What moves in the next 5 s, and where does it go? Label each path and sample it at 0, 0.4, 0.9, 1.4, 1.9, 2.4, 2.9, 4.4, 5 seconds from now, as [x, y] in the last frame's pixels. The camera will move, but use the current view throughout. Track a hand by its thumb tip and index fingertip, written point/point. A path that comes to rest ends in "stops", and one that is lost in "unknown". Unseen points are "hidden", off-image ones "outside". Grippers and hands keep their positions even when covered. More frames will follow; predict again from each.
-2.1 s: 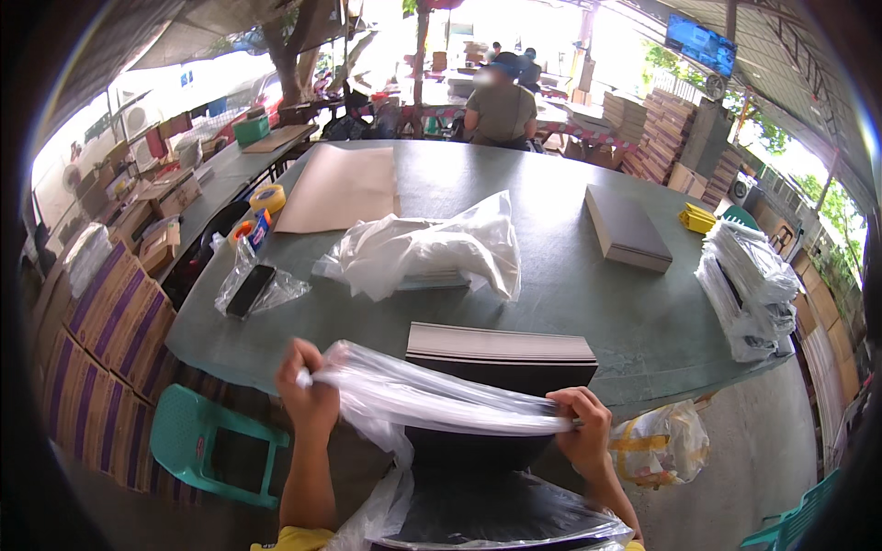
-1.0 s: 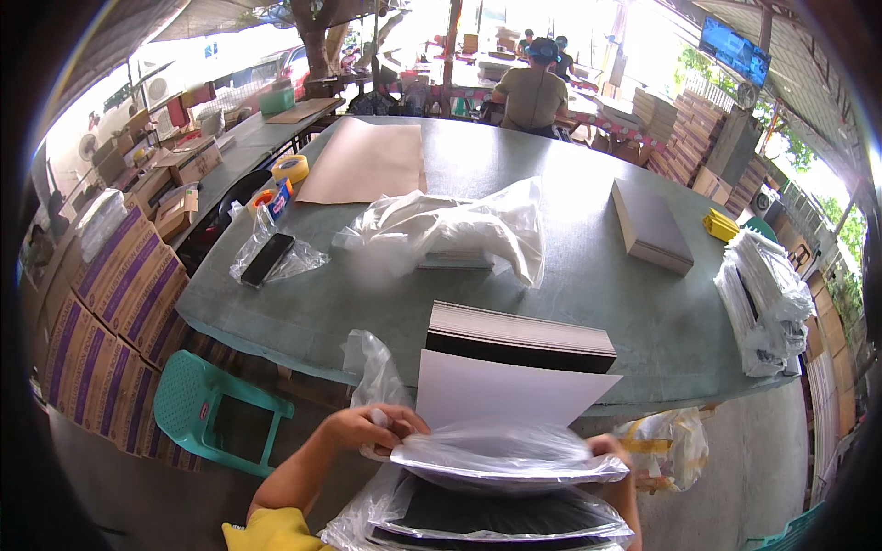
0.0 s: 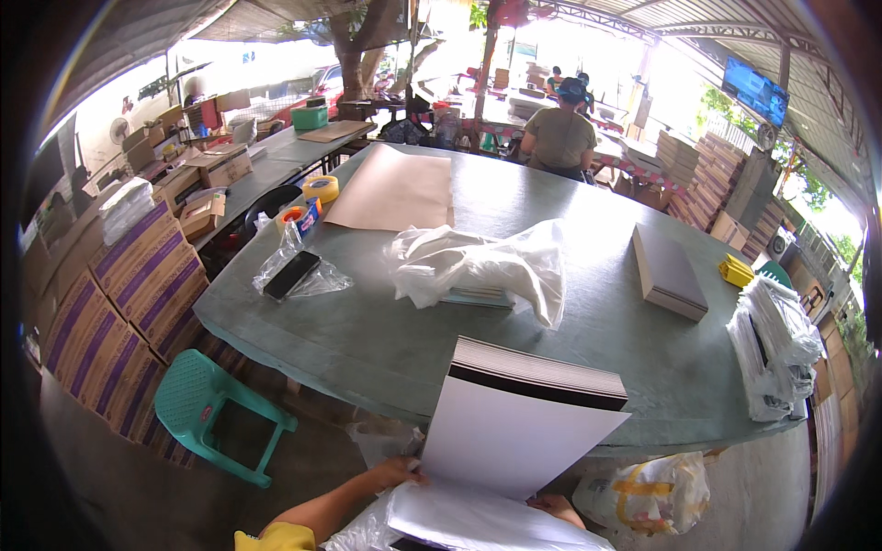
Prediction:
black folder with white inside: [503, 457] [502, 459] [502, 458] [496, 462] [534, 445] [528, 437] stops
clear plastic sleeve: [489, 523] [439, 522] [491, 530] stops
clear plastic sleeve: [386, 441] [388, 436] [395, 442] [405, 444] [435, 464] [426, 466] [429, 468] [407, 428] [409, 429]
left hand: [423, 483]/[417, 476] [431, 474]/[414, 463] [420, 469]/[411, 458] [445, 496]/[451, 495] [508, 437]/[514, 402] outside/[568, 477] outside/[594, 499] [471, 434]/[461, 414] [456, 432]/[441, 422]
right hand: [528, 512]/[531, 508] [531, 498]/[535, 493] [543, 487]/[543, 476] [502, 516]/[494, 509] [473, 481]/[473, 472] [466, 493]/[464, 483] [470, 489]/[468, 480] [483, 477]/[484, 462] [507, 453]/[498, 448]

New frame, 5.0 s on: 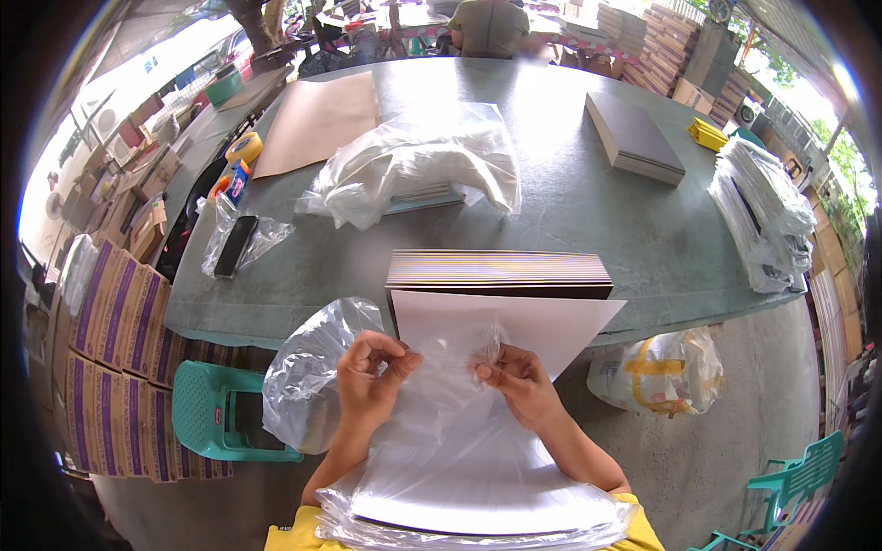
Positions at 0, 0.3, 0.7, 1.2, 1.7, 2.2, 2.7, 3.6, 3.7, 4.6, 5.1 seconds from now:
clear plastic sleeve: [365, 372] [348, 353] [352, 338] [398, 359] [361, 339] [352, 345] [354, 378] [418, 404] [434, 418] [463, 385] [510, 404]
left hand: [416, 360]/[396, 354] [406, 344]/[392, 338] [423, 349]/[410, 341] [345, 313]/[340, 320] [489, 405]/[472, 393] [432, 373]/[422, 372] [442, 377]/[435, 366] [359, 334]/[349, 337] [425, 372]/[412, 368] [455, 380]/[454, 379] [440, 407]/[453, 417]
right hand: [479, 371]/[470, 365] [485, 363]/[471, 370] [493, 368]/[489, 378] [523, 352]/[511, 363] [482, 378]/[477, 392] [475, 386]/[469, 401] [465, 380]/[462, 382] [483, 366]/[486, 370] [477, 375]/[481, 379] [504, 368]/[498, 360] [555, 406]/[524, 423]

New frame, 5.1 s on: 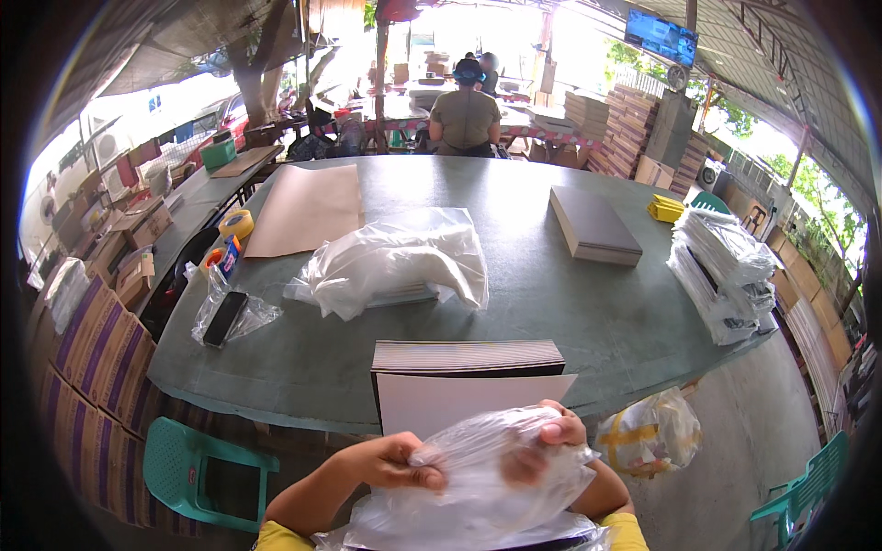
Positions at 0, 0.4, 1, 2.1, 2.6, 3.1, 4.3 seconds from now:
black folder with white inside: [462, 402] [472, 437] [472, 446] [465, 467] [468, 464] [469, 513] [460, 527]
clear plastic sleeve: [485, 461] [478, 451] [514, 420] [484, 438] [484, 437] [470, 507] [460, 521]
left hand: [425, 468]/[437, 477] [410, 495]/[416, 483] [389, 464]/[381, 468] [364, 432]/[373, 403] [373, 428]/[381, 407] [371, 488]/[377, 484] [395, 497]/[400, 497]
right hand: [523, 459]/[498, 475] [536, 477]/[541, 455] [587, 401]/[588, 384] [601, 413]/[601, 392] [594, 437]/[593, 418] [511, 476]/[507, 477] [475, 504]/[464, 505]

